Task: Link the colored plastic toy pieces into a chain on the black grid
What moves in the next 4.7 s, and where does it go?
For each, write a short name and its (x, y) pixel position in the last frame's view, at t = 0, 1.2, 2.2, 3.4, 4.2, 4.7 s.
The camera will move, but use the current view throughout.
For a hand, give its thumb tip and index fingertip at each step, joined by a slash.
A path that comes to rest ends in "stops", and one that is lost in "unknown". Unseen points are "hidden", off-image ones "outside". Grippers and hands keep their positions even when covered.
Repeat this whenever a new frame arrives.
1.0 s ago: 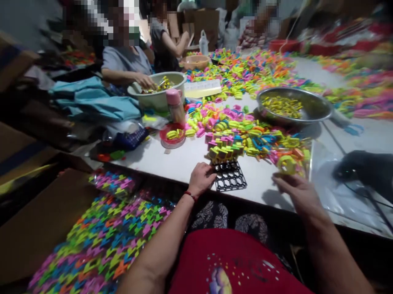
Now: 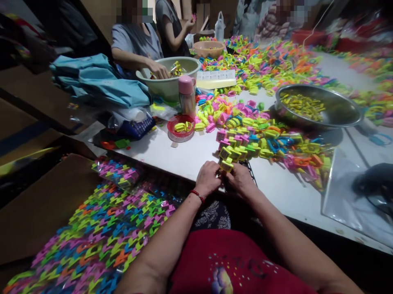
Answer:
pink plastic toy piece: hidden (291, 154) (237, 162) stops
blue plastic toy piece: hidden hidden hidden (263, 167) (246, 163) (246, 160)
left hand: (220, 174)/(220, 174) (229, 168)/(224, 171) (227, 171)/(229, 172) stops
right hand: (225, 171)/(225, 171) (285, 164)/(284, 165) (233, 169)/(228, 169) (245, 170)/(242, 165) (244, 169)/(238, 169) (267, 159)/(267, 154)

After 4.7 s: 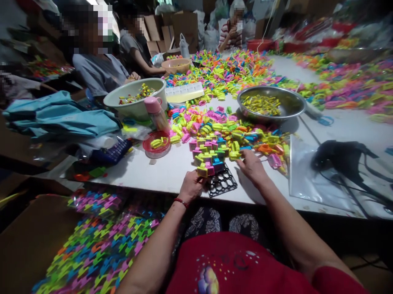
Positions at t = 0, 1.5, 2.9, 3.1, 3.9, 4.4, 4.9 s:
yellow plastic toy piece: (235, 155) (228, 165) (226, 159) (227, 157) hidden hidden hidden
yellow plastic toy piece: hidden hidden hidden hidden (244, 154) (232, 165) (233, 164)
left hand: (207, 179)/(208, 179) (203, 179)/(203, 177) (218, 173)/(226, 160) (217, 172)/(225, 162) (220, 170)/(226, 159) stops
right hand: (238, 161)/(237, 156) (222, 172)/(221, 174) (222, 174)/(218, 173) (229, 166)/(225, 166) (237, 165)/(237, 164) (228, 172)/(226, 172) (230, 172)/(224, 171)

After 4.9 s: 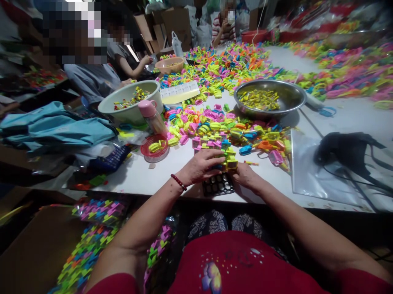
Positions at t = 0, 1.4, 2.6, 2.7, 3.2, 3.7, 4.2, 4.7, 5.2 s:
yellow plastic toy piece: (232, 164) (224, 161) (224, 161) (224, 161) (224, 161) hidden hidden hidden hidden
pink plastic toy piece: (276, 158) (276, 159) (199, 186) (200, 183) stops
orange plastic toy piece: hidden hidden hidden hidden (261, 148) (216, 184) (210, 182) stops
left hand: (222, 173)/(227, 162) (212, 175)/(214, 164) (203, 192)/(202, 188) (206, 191)/(202, 188) (208, 185)/(203, 191) (209, 189)/(205, 193) (208, 189)/(209, 191) (206, 185)/(205, 191) (206, 184)/(205, 189)
right hand: (230, 172)/(224, 171) (281, 167)/(282, 165) (209, 189)/(205, 186) (223, 181)/(219, 175) (270, 150)/(269, 149) (215, 191)/(212, 188) (214, 185)/(211, 187) (212, 185)/(210, 186) (262, 151)/(262, 152)

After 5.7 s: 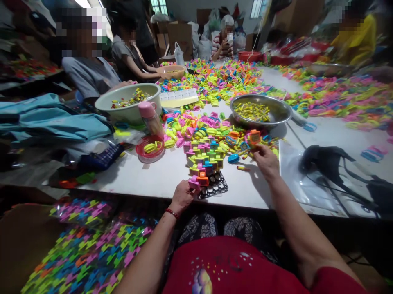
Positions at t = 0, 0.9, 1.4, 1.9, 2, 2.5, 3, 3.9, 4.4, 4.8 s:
orange plastic toy piece: (255, 138) (210, 177) stops
blue plastic toy piece: (233, 158) (233, 158) (240, 159) (236, 171) (229, 176) (220, 172) (216, 168) stops
right hand: (251, 148)/(252, 148) (215, 183)/(211, 185) (242, 165)/(239, 161) (229, 178)/(228, 177) (223, 182)/(222, 183) (222, 181)/(218, 181) (226, 170)/(223, 170) (227, 177)/(226, 179) (226, 178)/(223, 181) (230, 173)/(227, 170)

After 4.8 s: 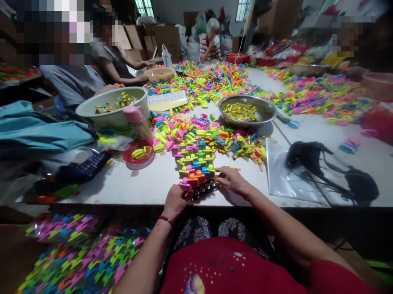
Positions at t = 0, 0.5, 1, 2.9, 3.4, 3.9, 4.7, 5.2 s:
black plastic grid tray: (202, 184) (202, 184) (202, 184) (179, 187) (184, 184) (190, 182) (197, 174) (197, 174)
orange plastic toy piece: hidden (258, 153) (220, 179) hidden hidden (192, 182) stops
yellow plastic toy piece: hidden hidden hidden hidden hidden hidden (243, 147) (240, 171)
left hand: (190, 189)/(190, 192) (190, 184)/(188, 188) (199, 200)/(193, 184) (201, 207)/(199, 195) unknown
right hand: (220, 175)/(217, 172) (260, 161)/(260, 159) (213, 193)/(216, 193) unknown

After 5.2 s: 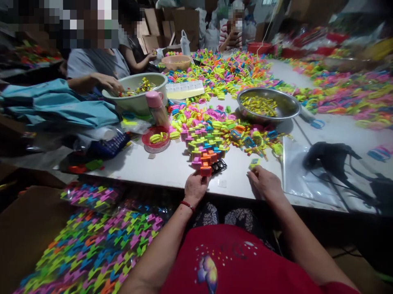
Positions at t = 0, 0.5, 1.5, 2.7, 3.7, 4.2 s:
black plastic grid tray: (212, 164) (212, 164) (213, 167) (216, 161) (216, 157) (223, 153)
yellow plastic toy piece: (254, 165) (227, 168) (215, 167) hidden hidden hidden
yellow plastic toy piece: hidden hidden hidden (248, 155) (219, 156) hidden
left hand: (208, 176)/(206, 181) (208, 178)/(207, 178) (207, 179)/(209, 178) (211, 175)/(214, 160) (212, 168)/(223, 156) (214, 164)/(227, 153)
right hand: (249, 172)/(253, 173) (222, 176)/(220, 173) (212, 175)/(211, 178) (244, 164)/(241, 161) (215, 172)/(211, 171) (267, 150)/(261, 148)

